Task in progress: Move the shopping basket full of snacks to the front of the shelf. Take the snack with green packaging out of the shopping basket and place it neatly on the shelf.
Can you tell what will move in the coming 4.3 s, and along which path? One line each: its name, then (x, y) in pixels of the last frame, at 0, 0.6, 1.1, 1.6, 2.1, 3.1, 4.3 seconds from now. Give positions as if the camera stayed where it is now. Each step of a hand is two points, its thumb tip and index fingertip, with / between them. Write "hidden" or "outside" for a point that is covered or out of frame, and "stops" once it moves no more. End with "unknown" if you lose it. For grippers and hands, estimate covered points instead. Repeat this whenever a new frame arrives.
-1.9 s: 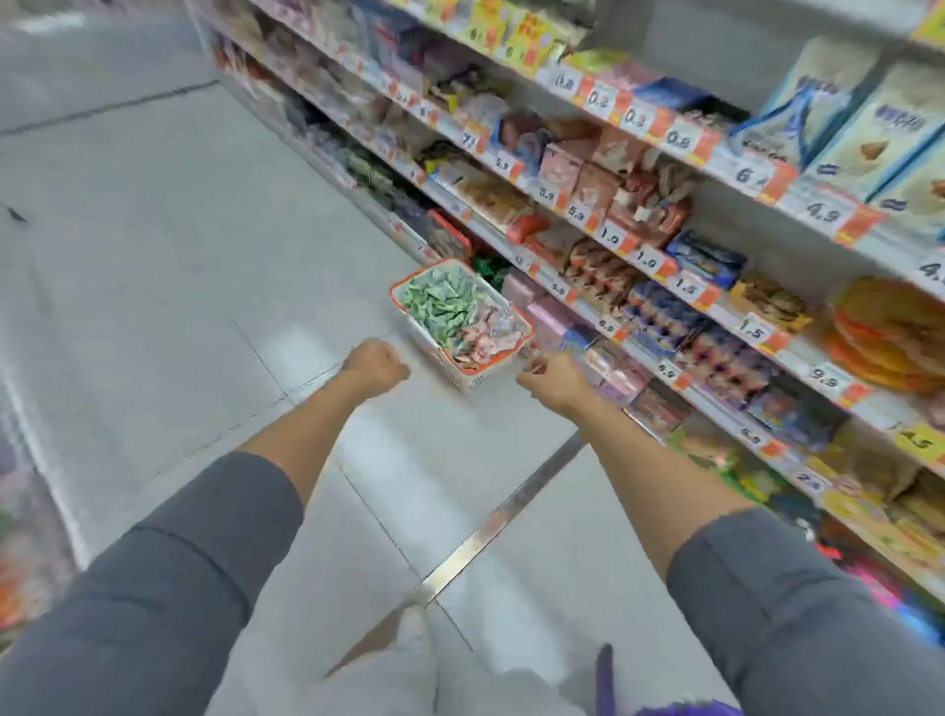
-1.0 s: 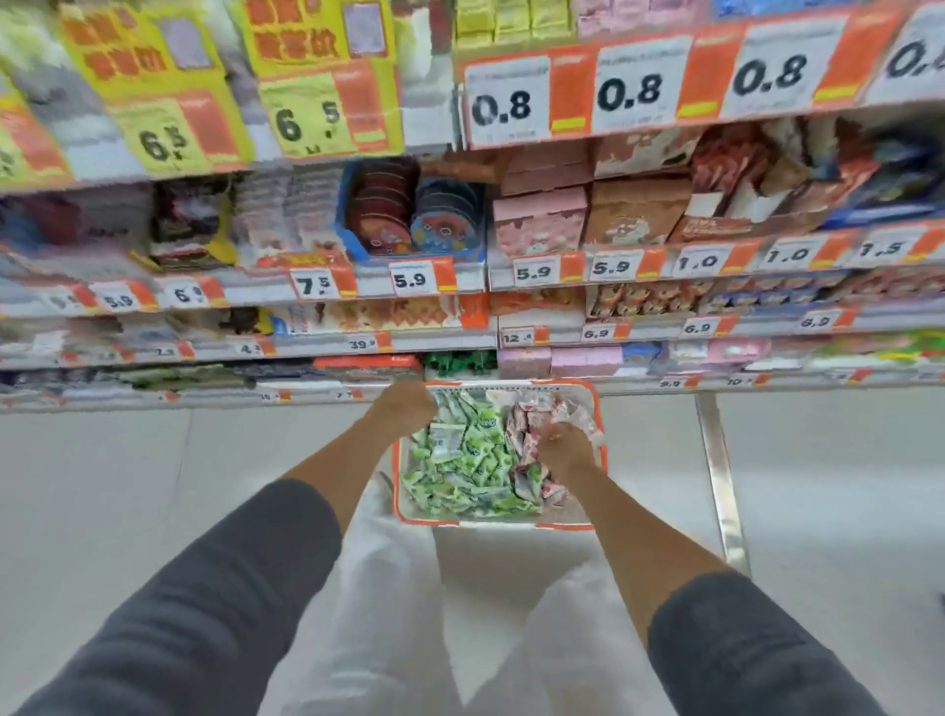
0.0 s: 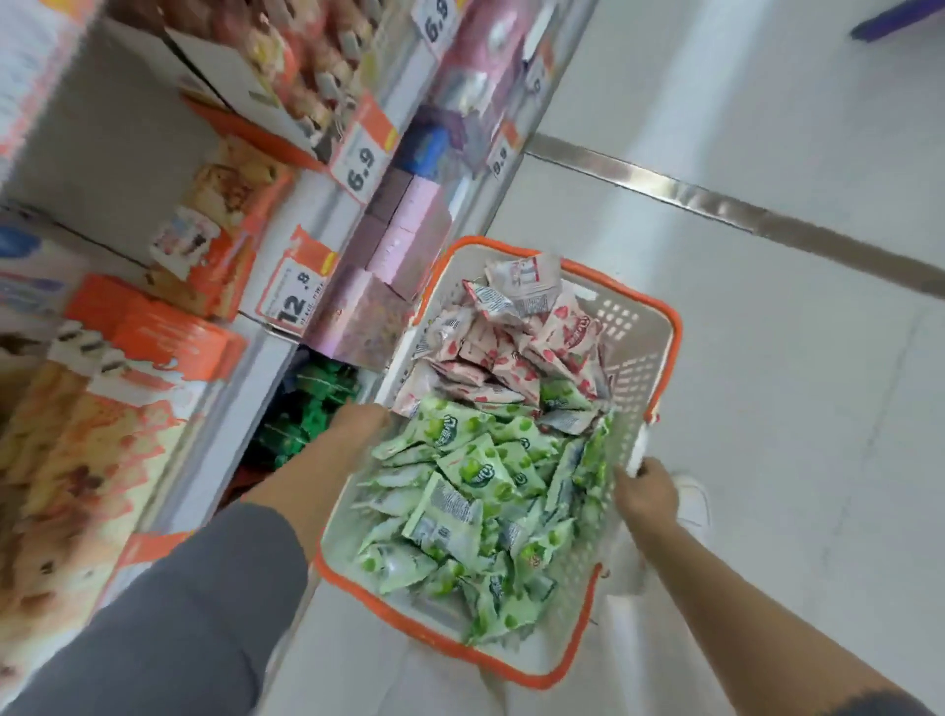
white shopping basket with orange handles: (499, 461) outside outside outside outside outside outside
left hand: (389, 419)/(384, 418) outside/(938, 161) outside outside outside outside outside
right hand: (621, 463)/(626, 473) outside outside outside outside outside outside

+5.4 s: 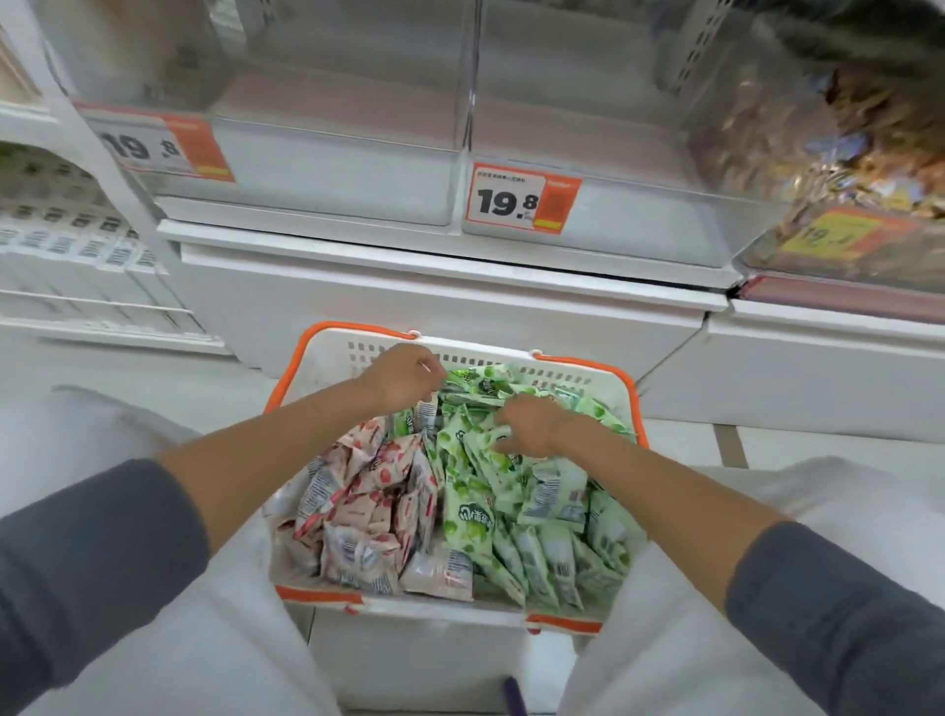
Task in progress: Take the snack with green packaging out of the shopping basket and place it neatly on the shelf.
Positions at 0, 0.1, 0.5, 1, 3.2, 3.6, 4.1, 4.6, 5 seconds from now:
green snack packet: (489, 447) (484, 398) (470, 334) (441, 263) (241, 27) (250, 32) (242, 24) stops
left hand: (438, 377)/(439, 387) (441, 359)/(428, 383) (450, 295)/(453, 342) (423, 202)/(396, 267) (209, 48)/(201, 18) (220, 56)/(228, 42) (243, 34)/(219, 23) (322, 137)/(303, 141) (422, 370)/(421, 379)
right hand: (491, 447)/(499, 426) (491, 389)/(510, 400) (502, 277)/(485, 334) (472, 204)/(490, 270) (292, 63)/(313, 52) (270, 62)/(277, 72) (265, 60)/(290, 70) (347, 150)/(331, 150) (511, 407)/(508, 390)

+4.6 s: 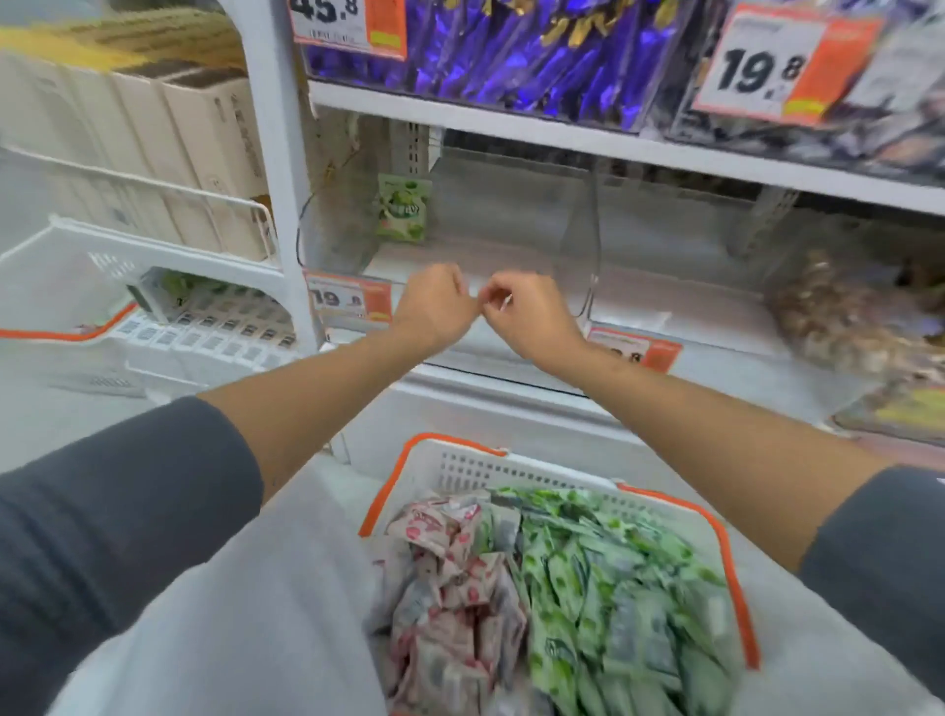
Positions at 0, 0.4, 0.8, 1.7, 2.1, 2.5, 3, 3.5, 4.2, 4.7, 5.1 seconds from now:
green snack packet: hidden hidden (599, 510) (544, 473) (514, 462) (466, 319) (407, 209) (401, 216) (399, 200) stops
left hand: (474, 299)/(465, 304) (518, 489)/(517, 498) (559, 477)/(546, 448) (537, 477)/(530, 460) (535, 454)/(525, 448) (453, 306)/(451, 298) (380, 207)/(379, 192) (385, 215)/(391, 198) (418, 245)/(417, 243) (513, 472)/(509, 471) (541, 485)/(532, 490)
right hand: (491, 309)/(478, 307) (598, 536)/(593, 516) (610, 490)/(598, 476) (558, 458)/(552, 459) (538, 464)/(534, 445) (493, 327)/(495, 318) (424, 227)/(429, 227) (404, 233)/(422, 220) (448, 238)/(443, 220) (597, 533)/(563, 515) (564, 532)/(568, 536)

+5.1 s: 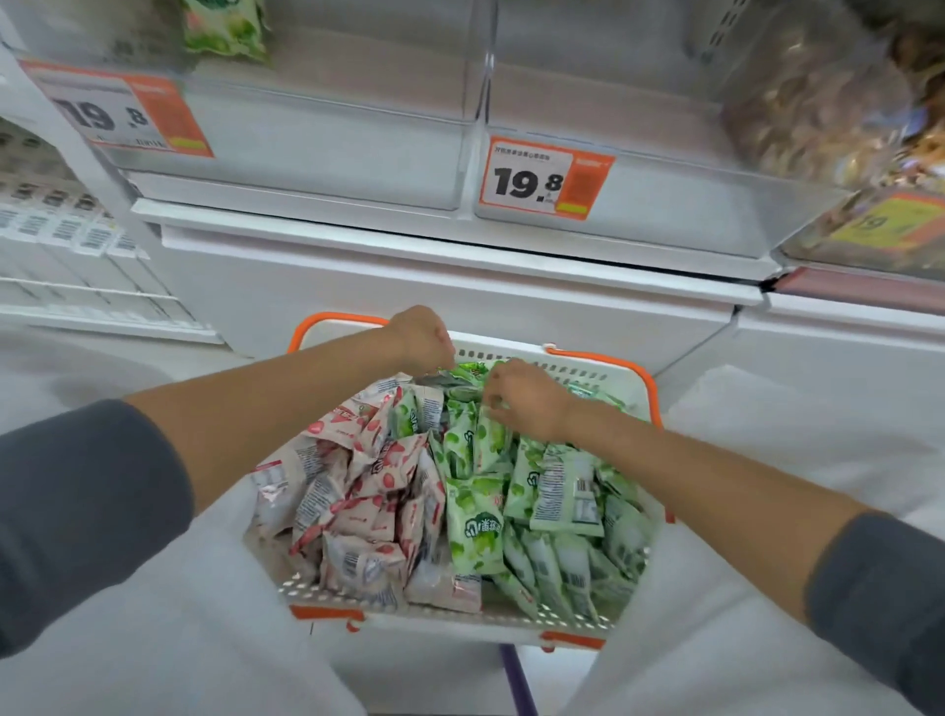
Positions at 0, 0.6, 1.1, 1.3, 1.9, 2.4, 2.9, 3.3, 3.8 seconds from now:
green snack packet: (492, 435) (464, 321) (351, 30) outside (217, 5) outside outside stops
left hand: (456, 360)/(447, 367) (442, 264)/(432, 316) outside/(312, 30) outside outside (200, 9)/outside (210, 22)/(201, 9) (441, 316)/(436, 318) (463, 369)/(459, 335)
right hand: (486, 407)/(492, 410) (472, 288)/(502, 330) (340, 69)/(353, 34) outside (235, 38)/(265, 13) (244, 53)/(240, 34) (291, 22)/outside (490, 326)/(468, 326) (507, 321)/(505, 340)

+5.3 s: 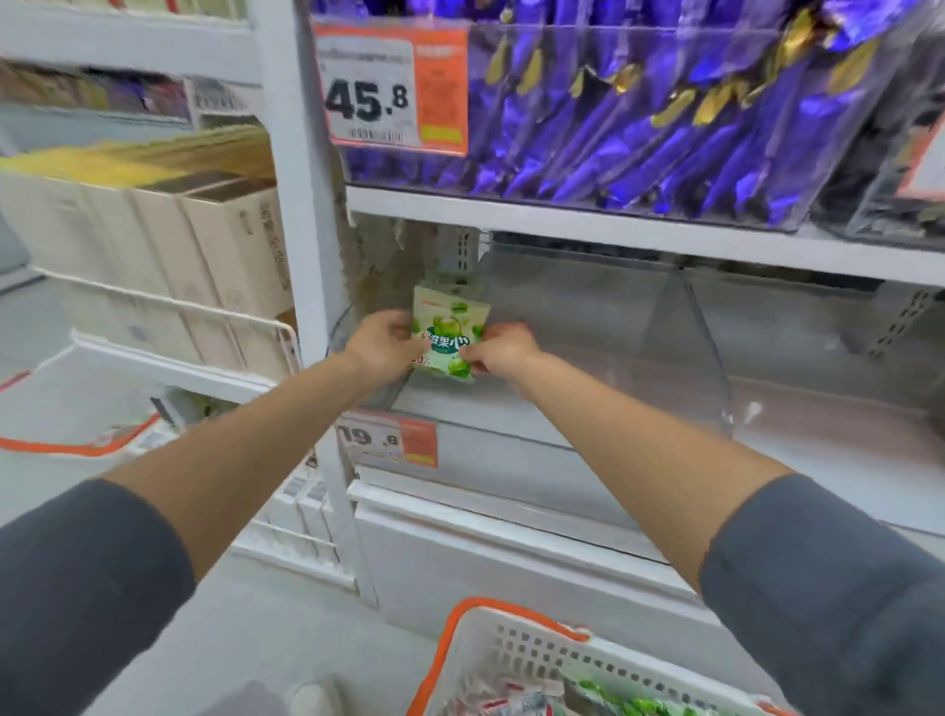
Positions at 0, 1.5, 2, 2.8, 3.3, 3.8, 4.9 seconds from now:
green snack packet: (447, 335) (437, 412) (437, 412) (437, 412) (437, 412) (437, 412) (434, 349)
green snack packet: hidden hidden hidden outside outside (661, 628) (539, 313)
left hand: (427, 349)/(426, 334) (641, 611)/(631, 618) outside (652, 667)/outside (653, 681)/(654, 682) (592, 627)/(584, 617) (423, 337)/(446, 313)
right hand: (455, 358)/(467, 352) (661, 630)/(635, 620) outside outside (666, 667)/outside (673, 637)/(665, 628) (533, 342)/(543, 324)

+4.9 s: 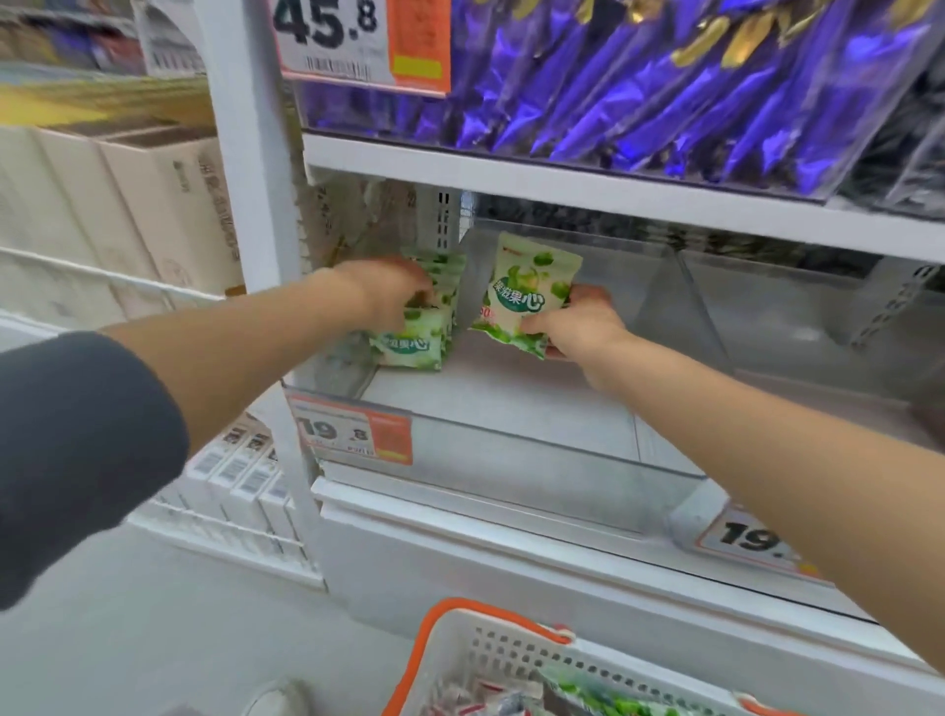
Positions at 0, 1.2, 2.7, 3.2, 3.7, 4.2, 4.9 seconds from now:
green snack packet: (409, 334) (415, 285) stops
green snack packet: (524, 295) (407, 336) (407, 328) stops
green snack packet: hidden hidden outside (626, 667) (663, 698) (480, 330) (399, 345)
left hand: (396, 320)/(422, 294) (392, 336)/(398, 304) (645, 680)/outside (599, 581)/(573, 624) (649, 712)/(631, 673) (468, 318)/(460, 295) (360, 323)/(383, 280)
right hand: (516, 327)/(528, 308) (409, 371)/(444, 337) outside (658, 610)/(674, 681) (661, 696)/(654, 614) (512, 368)/(521, 322) (414, 363)/(437, 333)

